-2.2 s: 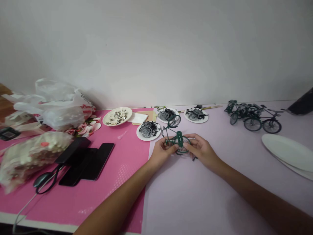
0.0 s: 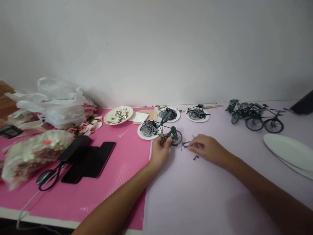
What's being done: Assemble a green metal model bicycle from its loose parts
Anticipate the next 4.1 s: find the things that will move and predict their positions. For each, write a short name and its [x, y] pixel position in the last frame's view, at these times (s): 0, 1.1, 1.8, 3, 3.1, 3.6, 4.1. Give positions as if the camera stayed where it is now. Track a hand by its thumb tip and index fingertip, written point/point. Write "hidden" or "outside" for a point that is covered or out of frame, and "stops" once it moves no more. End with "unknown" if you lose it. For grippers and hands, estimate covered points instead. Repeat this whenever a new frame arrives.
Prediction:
partly assembled green model bicycle: [169, 133] [170, 133] [170, 133] [178, 136] stops
left hand: [174, 137]/[170, 135] [174, 137]/[171, 137] [175, 137]/[172, 137] [181, 142]/[179, 140] stops
right hand: [189, 146]/[190, 148] [195, 139]/[196, 135] [192, 143]/[191, 138] [183, 151]/[181, 152] [184, 151]/[181, 152] [185, 150]/[180, 151] [185, 150]/[179, 143]

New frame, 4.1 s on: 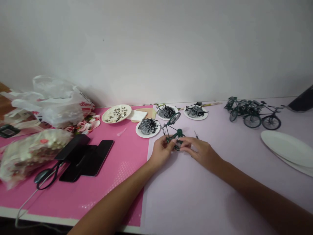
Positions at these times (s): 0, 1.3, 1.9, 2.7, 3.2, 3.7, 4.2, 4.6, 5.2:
partly assembled green model bicycle: [175, 133] [177, 134] [176, 134] [174, 136] [171, 135] [172, 136] [171, 135] [166, 133] [164, 132]
left hand: [179, 139]/[177, 139] [180, 141]/[179, 138] [181, 141]/[179, 140] [186, 150]/[177, 139] [184, 148]/[174, 136] [185, 147]/[178, 138] [184, 145]/[177, 137] [179, 141]/[171, 134] [177, 139]/[169, 133]
right hand: [183, 147]/[177, 141] [179, 146]/[185, 146] [182, 143]/[184, 146] [182, 142]/[187, 145] [185, 140]/[186, 144] [184, 141]/[185, 143] [201, 125]/[200, 128] [199, 130]/[198, 133] [190, 142]/[190, 145]

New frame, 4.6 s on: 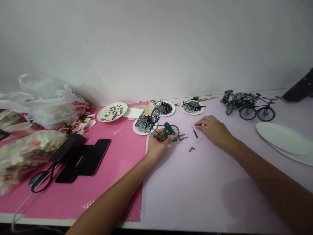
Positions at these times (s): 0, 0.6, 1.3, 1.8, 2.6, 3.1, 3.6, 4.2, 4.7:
partly assembled green model bicycle: [163, 129] [161, 128] [162, 128] [160, 128] [161, 128] [163, 128] [167, 131] stops
left hand: [176, 136]/[168, 130] [174, 134]/[166, 129] [174, 134]/[167, 129] [174, 134]/[166, 129] [175, 135]/[166, 129] [176, 136]/[169, 131] [179, 139]/[174, 134] stops
right hand: [195, 125]/[195, 127] [188, 137]/[188, 140] [189, 133]/[188, 136] [177, 148]/[173, 146] [179, 143]/[175, 144] [182, 136]/[181, 140] [181, 138]/[180, 142] [179, 140]/[179, 141] [181, 139]/[185, 145]

